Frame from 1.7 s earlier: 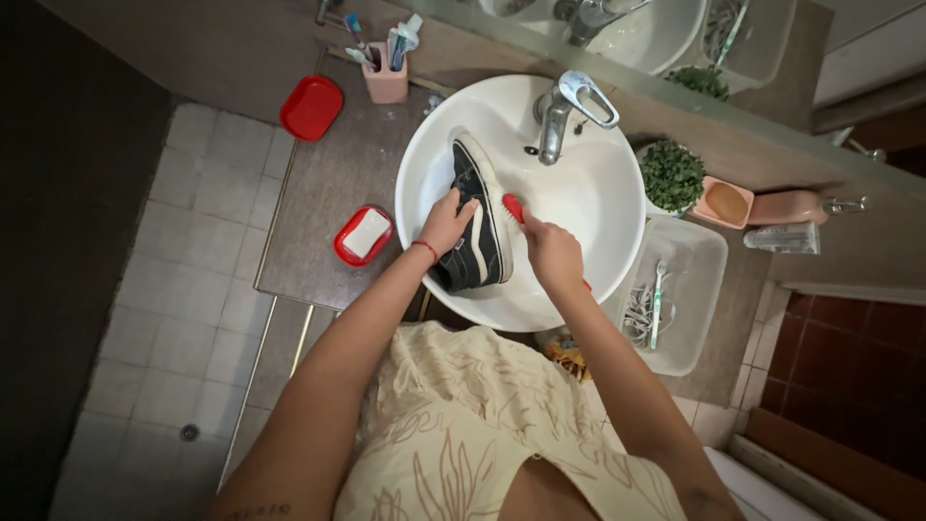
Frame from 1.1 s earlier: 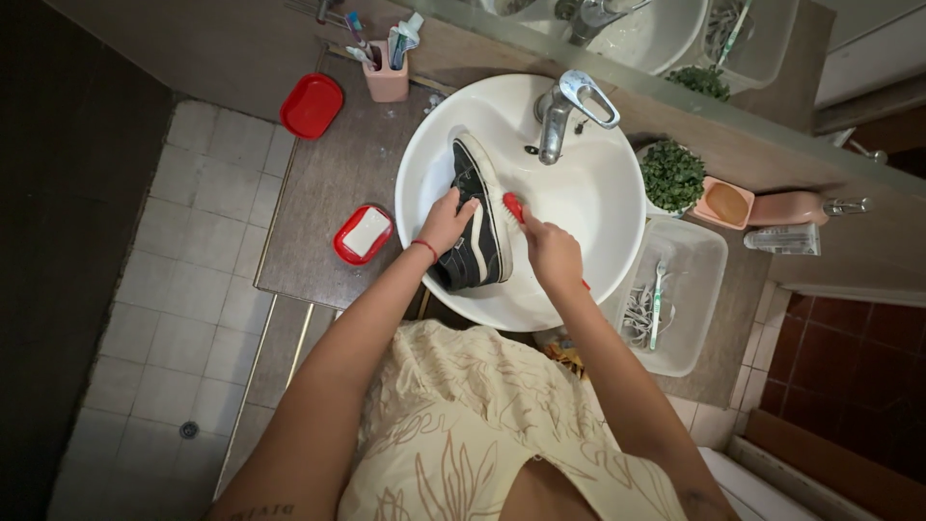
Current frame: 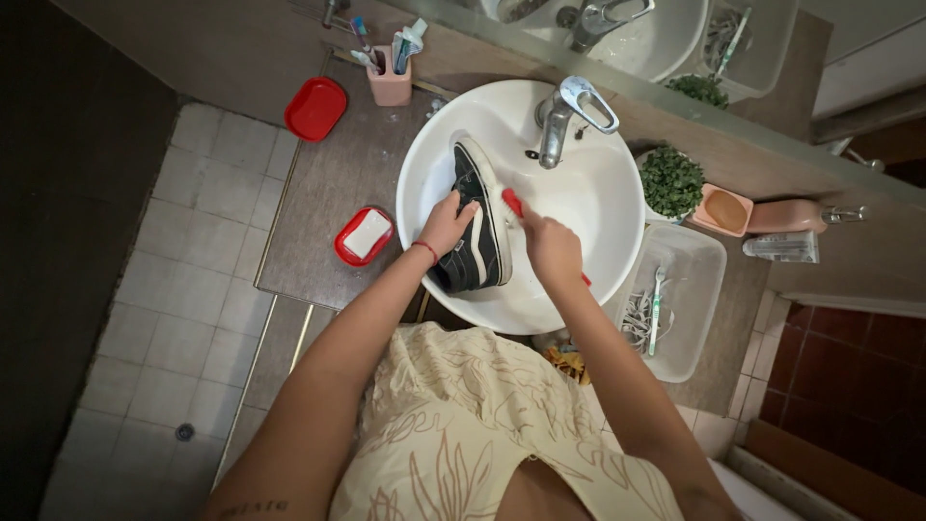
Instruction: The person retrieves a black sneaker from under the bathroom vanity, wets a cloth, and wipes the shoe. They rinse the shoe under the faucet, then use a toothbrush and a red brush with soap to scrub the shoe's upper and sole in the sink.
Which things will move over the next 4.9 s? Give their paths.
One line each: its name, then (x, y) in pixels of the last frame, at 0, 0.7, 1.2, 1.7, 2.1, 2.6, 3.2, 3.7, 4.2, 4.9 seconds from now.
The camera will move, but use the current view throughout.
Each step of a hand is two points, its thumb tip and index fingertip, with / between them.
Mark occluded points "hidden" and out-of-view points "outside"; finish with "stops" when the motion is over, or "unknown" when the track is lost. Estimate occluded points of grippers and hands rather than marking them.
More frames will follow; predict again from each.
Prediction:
red scrub brush: (525, 217) (524, 218) (526, 223) (528, 238) (534, 253) (530, 229) (530, 229) (527, 220) (525, 220) (526, 227)
right hand: (521, 223)/(519, 210) (521, 223)/(520, 208) (525, 231)/(521, 216) (529, 245)/(524, 229) (532, 258)/(527, 241) (529, 238)/(524, 223) stops

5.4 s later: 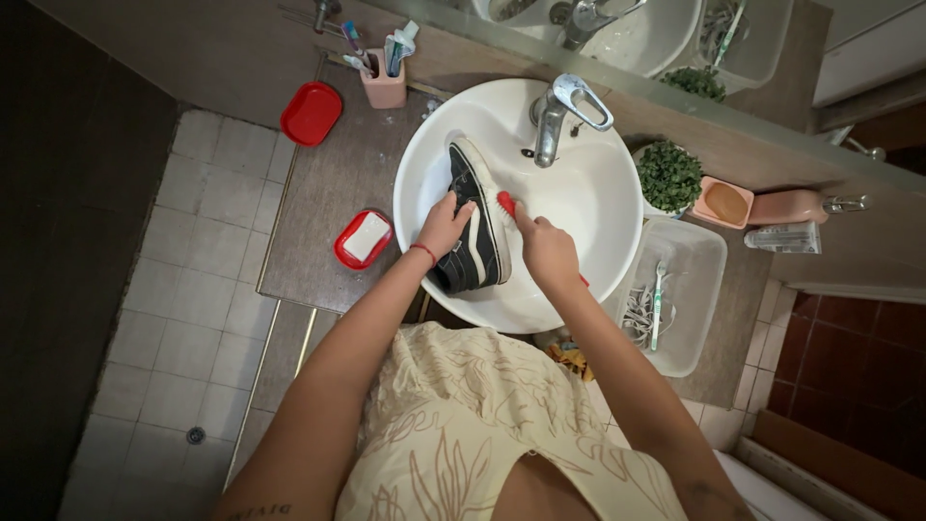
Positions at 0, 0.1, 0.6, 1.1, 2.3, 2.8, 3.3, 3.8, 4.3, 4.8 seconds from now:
red scrub brush: (521, 220) (522, 230) (549, 238) (516, 225) (517, 227) (521, 237) (529, 257) (527, 253) (521, 232) (519, 222)
right hand: (531, 233)/(517, 208) (532, 243)/(517, 219) (546, 259)/(555, 226) (517, 238)/(517, 211) (520, 238)/(514, 212) (524, 249)/(517, 223) (533, 265)/(523, 242) (530, 261)/(522, 236) (526, 244)/(518, 218) (522, 234)/(516, 207)

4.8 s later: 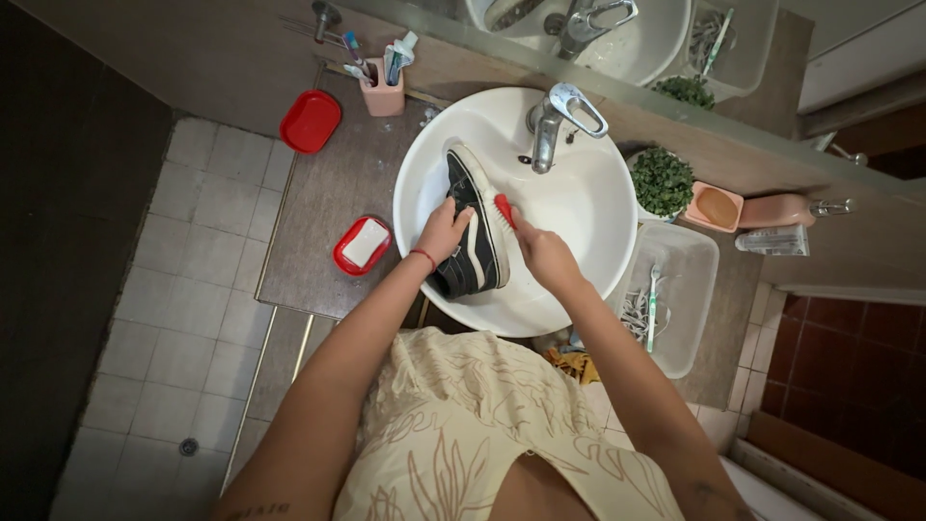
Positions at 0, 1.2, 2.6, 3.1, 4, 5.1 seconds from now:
red scrub brush: (515, 226) (519, 228) (524, 252) (518, 236) (523, 233) (522, 253)
right hand: (518, 238)/(512, 211) (520, 239)/(514, 215) (530, 265)/(519, 236) (524, 254)/(514, 223) (526, 248)/(516, 222) (528, 266)/(516, 237)

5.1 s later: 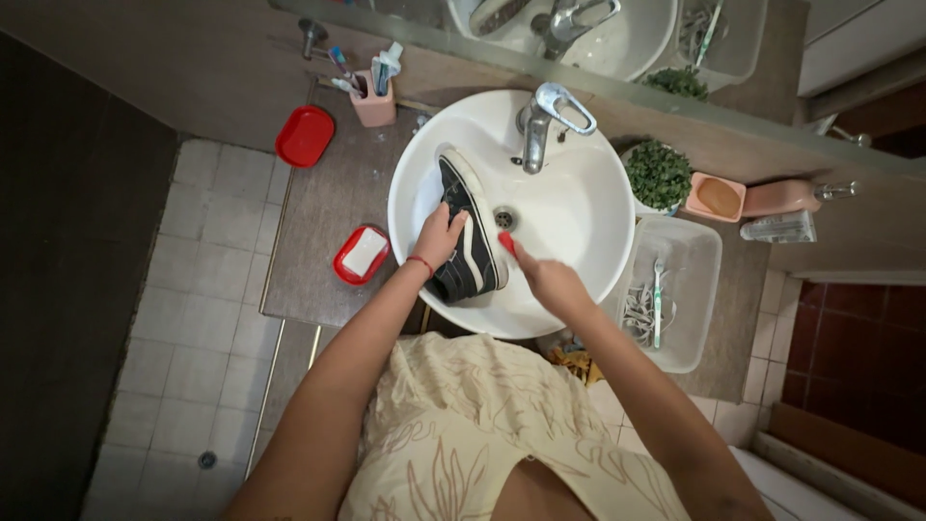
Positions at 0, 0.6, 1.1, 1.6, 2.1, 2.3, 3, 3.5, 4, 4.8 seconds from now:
red scrub brush: (518, 255) (518, 254) (517, 244) (514, 233) (507, 215) (518, 250) (512, 242) (516, 258) (512, 240) (513, 253)
right hand: (524, 268)/(511, 238) (523, 267)/(512, 239) (524, 260)/(512, 232) (522, 253)/(509, 224) (513, 236)/(503, 206) (525, 266)/(512, 239) (518, 256)/(507, 229) (522, 269)/(509, 243) (519, 259)/(507, 229) (515, 263)/(507, 234)

